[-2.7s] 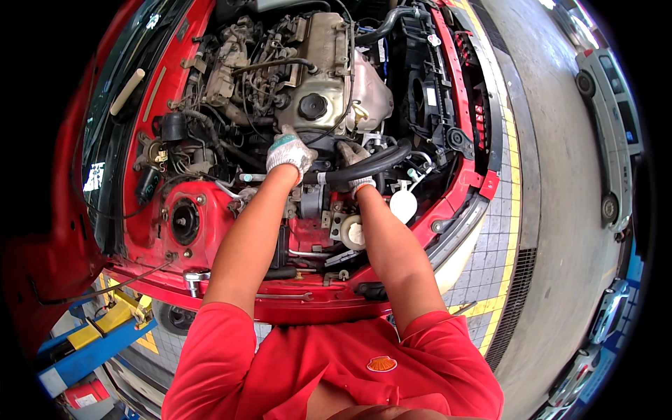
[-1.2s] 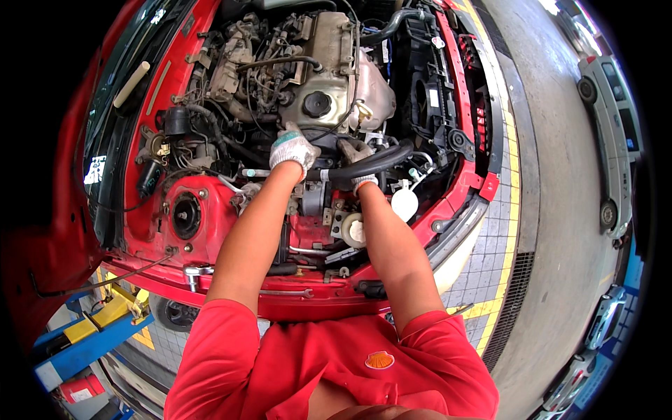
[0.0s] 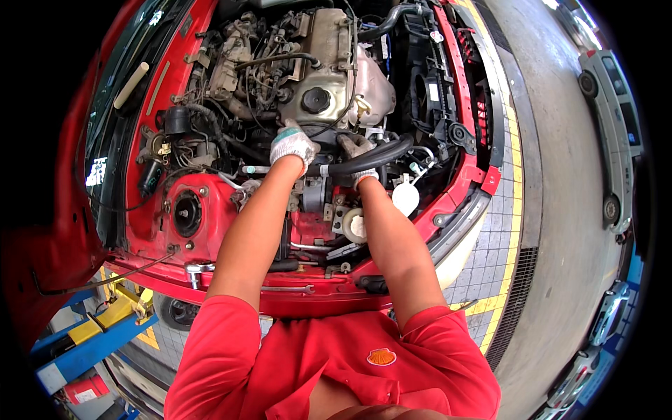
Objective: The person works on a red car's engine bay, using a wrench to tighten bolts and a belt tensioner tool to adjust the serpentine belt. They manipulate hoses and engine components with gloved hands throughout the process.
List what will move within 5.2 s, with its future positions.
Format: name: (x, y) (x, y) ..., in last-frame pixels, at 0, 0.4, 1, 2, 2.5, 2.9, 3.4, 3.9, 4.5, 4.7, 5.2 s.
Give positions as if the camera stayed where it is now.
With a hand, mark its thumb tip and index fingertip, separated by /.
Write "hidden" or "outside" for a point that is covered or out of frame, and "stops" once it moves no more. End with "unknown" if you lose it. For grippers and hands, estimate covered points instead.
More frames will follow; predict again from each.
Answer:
left hand: (315, 148)/(287, 126) (315, 149)/(287, 126) (313, 149)/(286, 127) (316, 148)/(289, 127) (316, 148)/(289, 125) (314, 149)/(286, 127) (316, 148)/(288, 126) (316, 147)/(288, 123) (315, 148)/(286, 124) (315, 148)/(293, 132) (280, 127)/(265, 119)

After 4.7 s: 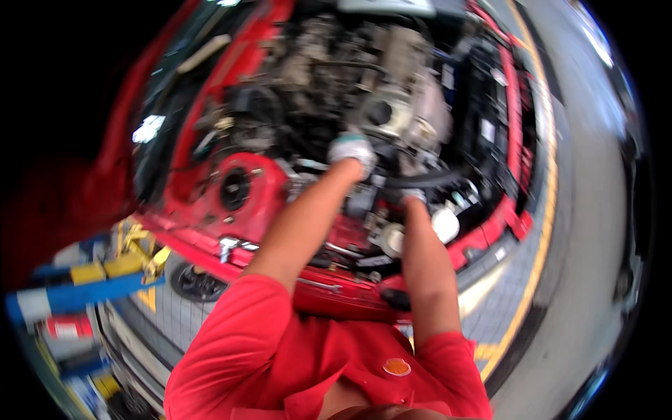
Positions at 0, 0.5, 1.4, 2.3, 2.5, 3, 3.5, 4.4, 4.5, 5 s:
black plastic timing belt cover: (384, 151) (382, 149) (376, 147) (381, 147) (381, 148) (371, 151) (374, 152) (368, 146) stops
left hand: (369, 158)/(351, 139) (344, 130)/(330, 120) (159, 136)/(160, 135) (227, 98)/(227, 95) (304, 144)/(306, 140) (334, 149)/(335, 152) (343, 144)/(345, 148) (335, 140)/(338, 137) stops

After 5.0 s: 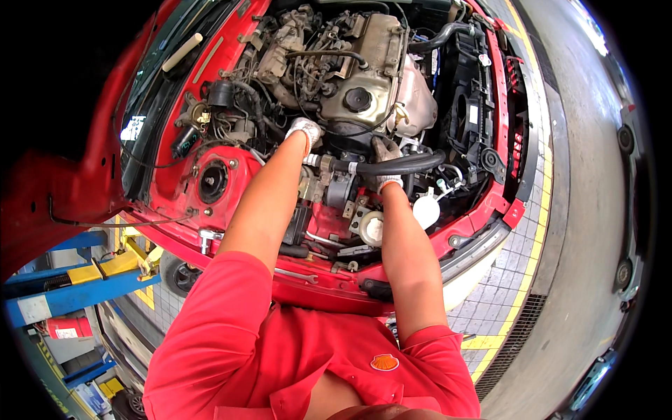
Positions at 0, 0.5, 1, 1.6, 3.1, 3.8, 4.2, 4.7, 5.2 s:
left hand: (318, 128)/(321, 131) (328, 128)/(325, 134) (315, 134)/(313, 136) (315, 138)/(314, 136) (320, 130)/(315, 132) (322, 130)/(317, 133) (313, 136)/(312, 136) stops

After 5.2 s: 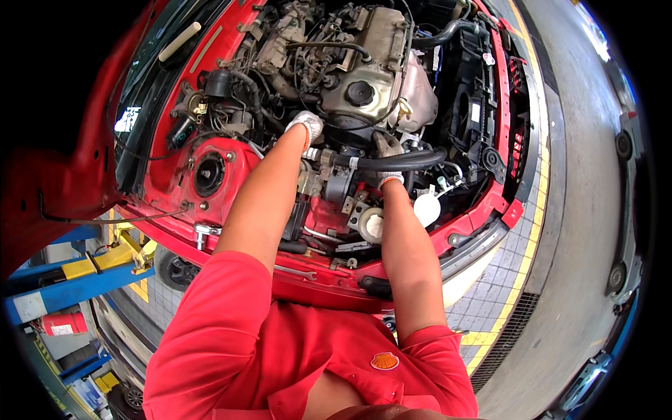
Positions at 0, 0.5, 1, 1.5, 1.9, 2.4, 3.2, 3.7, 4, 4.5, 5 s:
black plastic timing belt cover: (351, 129) (353, 130) (351, 129) (346, 128) (352, 129) (357, 131) (352, 142) (362, 145) stops
left hand: (308, 129)/(306, 128) (318, 121)/(317, 128) (317, 125)/(312, 126) (307, 125)/(305, 127) (318, 123)/(315, 126) (329, 124)/(323, 127) (321, 137)/(317, 137) (328, 135)/(328, 128) (326, 139)/(326, 133) (325, 141)/(327, 134) (325, 138)/(320, 132)
right hand: (376, 132)/(376, 137) (377, 133)/(378, 134) (376, 134)/(378, 135) (372, 132)/(372, 133) (377, 132)/(378, 132) (383, 136)/(382, 139) (379, 139)/(378, 145) (389, 144)/(388, 147) (390, 149)/(389, 153) (388, 148)/(387, 154) (389, 155)/(388, 160)

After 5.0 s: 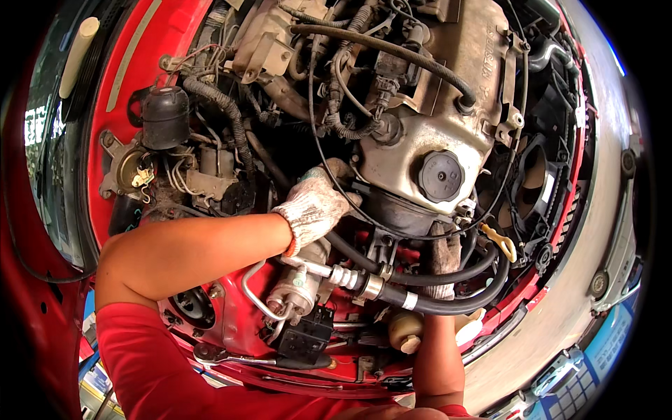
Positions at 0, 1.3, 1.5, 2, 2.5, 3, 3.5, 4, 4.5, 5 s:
black plastic timing belt cover: (404, 216) (389, 191) (390, 187) (397, 183) (376, 193) (377, 190) (377, 187) (376, 187) (377, 188) (379, 192)
left hand: (354, 199)/(343, 179) (349, 180)/(347, 170) (353, 180)/(353, 168) (357, 179)/(355, 177) (359, 188)/(353, 187) (358, 178)/(358, 179) (352, 175)/(358, 174) (357, 174)/(360, 169) (357, 176)/(358, 174) (359, 178)/(359, 180)
right hand: (436, 224)/(431, 222) (428, 206)/(423, 213) (423, 204)/(422, 200) (399, 328)/(401, 315) (381, 159)/(384, 142) (384, 157)/(385, 144) (387, 163)/(383, 146) (385, 161)/(382, 146) (386, 158)/(383, 144) (387, 155)/(382, 140)

